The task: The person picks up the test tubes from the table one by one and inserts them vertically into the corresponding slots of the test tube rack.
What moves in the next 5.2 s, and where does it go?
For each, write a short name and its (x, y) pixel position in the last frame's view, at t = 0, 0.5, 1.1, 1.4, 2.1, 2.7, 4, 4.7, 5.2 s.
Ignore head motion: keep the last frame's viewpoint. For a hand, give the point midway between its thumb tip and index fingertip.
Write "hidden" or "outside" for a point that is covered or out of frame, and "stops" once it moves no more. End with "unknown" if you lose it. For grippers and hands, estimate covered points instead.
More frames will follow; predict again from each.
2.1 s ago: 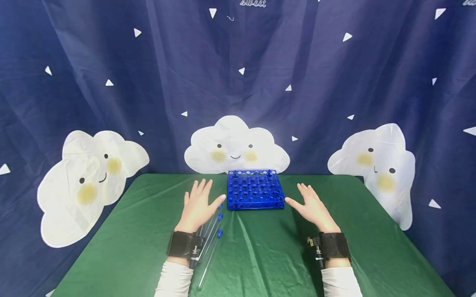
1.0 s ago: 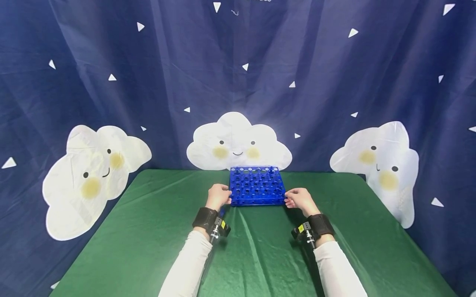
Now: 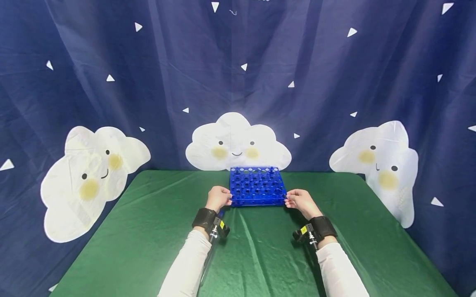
blue test tube rack: (258, 186) (260, 189) (260, 197) (261, 204) (262, 227) (262, 233) stops
clear test tube with blue cap: (211, 257) (211, 257) (211, 257) (211, 257) (211, 257) (211, 257) (211, 257) (213, 256) (214, 244)
left hand: (231, 196) (231, 198) (229, 205) (228, 214) (227, 240) (227, 248) (218, 242) (217, 241) (219, 227)
right hand: (287, 197) (290, 200) (295, 211) (298, 220) (302, 249) (303, 256) stops

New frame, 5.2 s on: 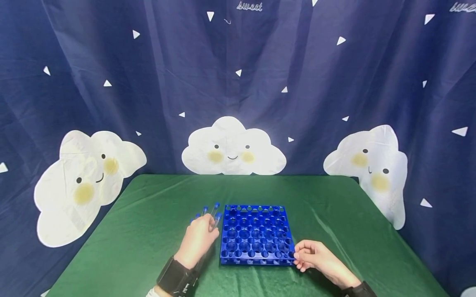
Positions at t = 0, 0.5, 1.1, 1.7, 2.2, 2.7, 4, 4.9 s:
clear test tube with blue cap: (209, 246) (216, 225) (242, 210) (269, 212) (281, 214) (287, 217) stops
left hand: (213, 230) (224, 209) (249, 197) (276, 203) (286, 205) (291, 208) (281, 210) (228, 204)

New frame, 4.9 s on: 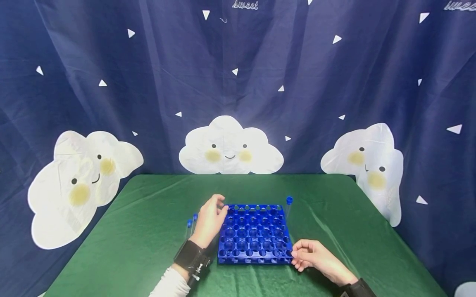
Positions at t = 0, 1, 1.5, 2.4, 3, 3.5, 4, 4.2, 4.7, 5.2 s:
clear test tube with blue cap: (206, 238) (206, 238) (207, 238) (208, 225) (215, 211) (229, 204) (249, 204) (256, 206) (268, 208) (274, 210)
left hand: (225, 204) (211, 226) (213, 227) (212, 215) (217, 200) (230, 194) (250, 196) (257, 198) (270, 201) (275, 204)

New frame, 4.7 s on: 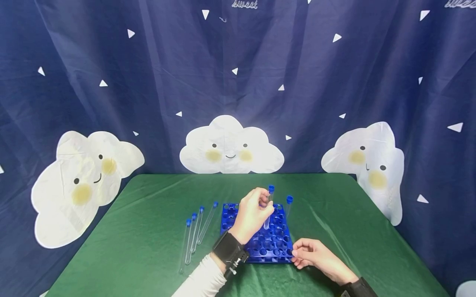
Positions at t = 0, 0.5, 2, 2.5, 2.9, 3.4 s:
clear test tube with blue cap: (269, 207) (274, 209) (275, 216) stops
left hand: (270, 201) (275, 203) (276, 212) (261, 212) (236, 211) (212, 211)

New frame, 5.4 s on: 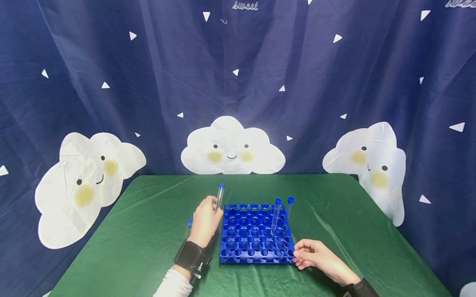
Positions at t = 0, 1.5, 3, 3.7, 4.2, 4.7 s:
clear test tube with blue cap: (217, 210) (258, 210) (263, 217) stops
left hand: (217, 206) (256, 211) (262, 218) (248, 214) (220, 210) (205, 222)

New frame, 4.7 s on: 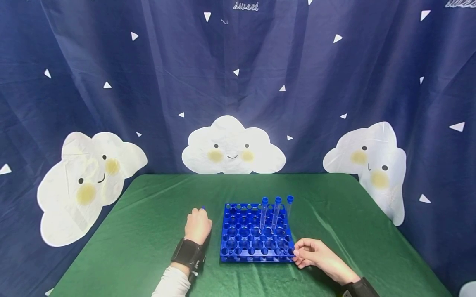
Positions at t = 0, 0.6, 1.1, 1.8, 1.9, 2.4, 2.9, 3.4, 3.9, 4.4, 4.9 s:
clear test tube with blue cap: (200, 230) hidden hidden (207, 221) (207, 219) (213, 208) (225, 205) (238, 206) (246, 209) (250, 213) (250, 216)
left hand: (206, 221) (202, 216) (201, 216) (208, 215) (209, 213) (214, 200) (225, 197) (236, 199) (245, 203) (248, 209) (248, 213)

